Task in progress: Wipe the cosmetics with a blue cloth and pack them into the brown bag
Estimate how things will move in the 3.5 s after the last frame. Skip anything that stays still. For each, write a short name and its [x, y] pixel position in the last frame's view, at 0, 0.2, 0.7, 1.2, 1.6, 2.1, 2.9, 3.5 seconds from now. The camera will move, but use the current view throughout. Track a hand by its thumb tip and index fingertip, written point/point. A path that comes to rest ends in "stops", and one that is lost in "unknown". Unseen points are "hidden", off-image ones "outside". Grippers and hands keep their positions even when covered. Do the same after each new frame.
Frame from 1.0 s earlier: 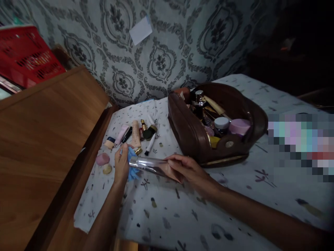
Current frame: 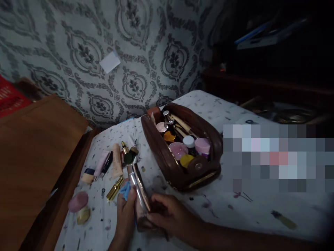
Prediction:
blue cloth: [125, 190] [126, 190] [128, 202] [161, 176] [156, 177] [157, 177] [154, 129] [157, 132]
shiny metallic tube: [140, 195] [142, 192] [135, 185] [188, 112] [199, 115] [169, 126] [160, 114] [151, 101]
left hand: [132, 186]/[132, 191] [134, 186]/[135, 191] [124, 186]/[127, 192] [164, 170]/[172, 152] [155, 171]/[170, 153] [154, 170]/[171, 153] [173, 123]/[163, 119] [156, 108]/[159, 108]
right hand: [145, 217]/[148, 215] [148, 227]/[149, 214] [154, 213]/[147, 209] [207, 119]/[192, 133] [209, 104]/[213, 125] [172, 117]/[173, 121] [159, 91]/[165, 98] [176, 87]/[176, 86]

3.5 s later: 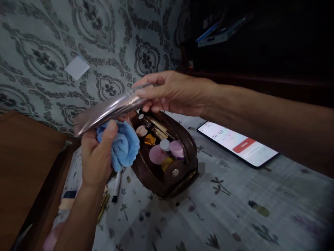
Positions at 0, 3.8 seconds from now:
blue cloth: [122, 145] [107, 183]
shiny metallic tube: [110, 112] [138, 123]
left hand: [115, 119]/[123, 117] [103, 168]/[106, 165]
right hand: [136, 93]/[135, 92] [139, 125]/[131, 120]

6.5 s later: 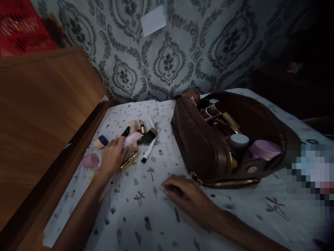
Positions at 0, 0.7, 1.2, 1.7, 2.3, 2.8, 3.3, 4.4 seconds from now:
blue cloth: hidden [129, 170] [138, 176] [122, 186] [129, 190] [125, 194] [124, 190] [137, 203]
pale pink tube: [131, 139] [158, 173] [157, 176] [149, 185] [153, 178] [151, 181] [152, 181] [141, 181]
left hand: [126, 146]/[124, 141] [133, 159]/[135, 155] [145, 181]/[145, 165] [126, 165]/[129, 164] [133, 178]/[135, 167] [126, 167]/[133, 177] [126, 174]/[132, 164] [143, 186]/[146, 175]
right hand: [165, 189]/[163, 189] [164, 171]/[163, 174] [164, 175]/[161, 176] [160, 186]/[157, 183] [164, 177]/[163, 175] [160, 191]/[159, 180] [161, 179]/[164, 185] [149, 199]/[151, 196]

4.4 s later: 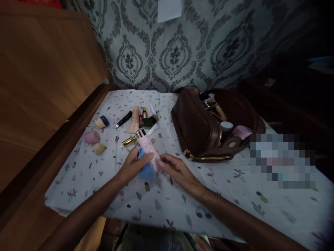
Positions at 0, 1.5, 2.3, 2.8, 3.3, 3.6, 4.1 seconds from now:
blue cloth: [146, 166] [160, 163] [158, 162] [125, 157] [159, 161] [145, 155] [155, 163]
pale pink tube: [149, 150] [166, 161] [164, 161] [148, 157] [165, 161] [158, 157] [172, 152]
left hand: [154, 152]/[153, 147] [162, 166]/[161, 152] [155, 164]/[160, 152] [130, 156]/[132, 150] [160, 164]/[159, 150] [145, 161]/[147, 150] [156, 165]/[158, 158]
right hand: [157, 162]/[155, 164] [165, 165]/[165, 155] [162, 164]/[162, 158] [162, 165]/[162, 153] [164, 159]/[168, 158] [169, 156]/[170, 156] [169, 158]/[165, 152]

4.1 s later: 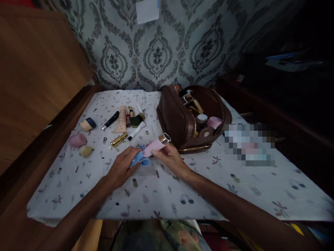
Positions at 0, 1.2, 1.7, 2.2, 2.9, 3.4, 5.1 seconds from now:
blue cloth: [140, 158] hidden hidden [181, 121] [180, 121] hidden [152, 130]
pale pink tube: [155, 146] [209, 130] [272, 96] [208, 104] [193, 106] [190, 103] [194, 104]
right hand: [151, 151]/[150, 147] [237, 126]/[222, 125] [287, 90]/[279, 87] [209, 100]/[210, 102] [198, 109]/[193, 102] [197, 100]/[188, 92] unknown

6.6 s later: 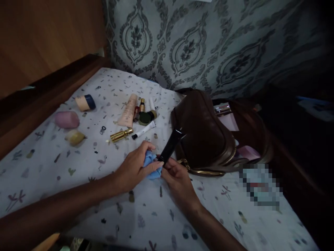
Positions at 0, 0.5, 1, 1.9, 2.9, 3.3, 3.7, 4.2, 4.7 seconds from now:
blue cloth: [152, 165] [159, 175] [139, 146] [146, 158] [156, 170] [146, 160] [148, 165] [145, 160] [140, 155]
black tube with silver cap: [171, 146] [143, 148] [154, 156] [158, 159] [165, 173] [174, 178] [167, 179] [163, 163] [163, 164]
left hand: [159, 158]/[154, 151] [156, 172]/[169, 165] [135, 141]/[141, 141] [146, 161]/[149, 153] [160, 174]/[151, 174] [148, 156]/[156, 151] [157, 153]/[156, 155] [154, 147]/[150, 149] [149, 141]/[146, 142]
right hand: [154, 167]/[154, 162] [155, 175]/[158, 178] [161, 167]/[156, 164] [167, 166]/[167, 160] [170, 165]/[168, 151] [174, 167]/[168, 154] [167, 170]/[155, 161] [161, 174]/[160, 164] [172, 164]/[164, 156]

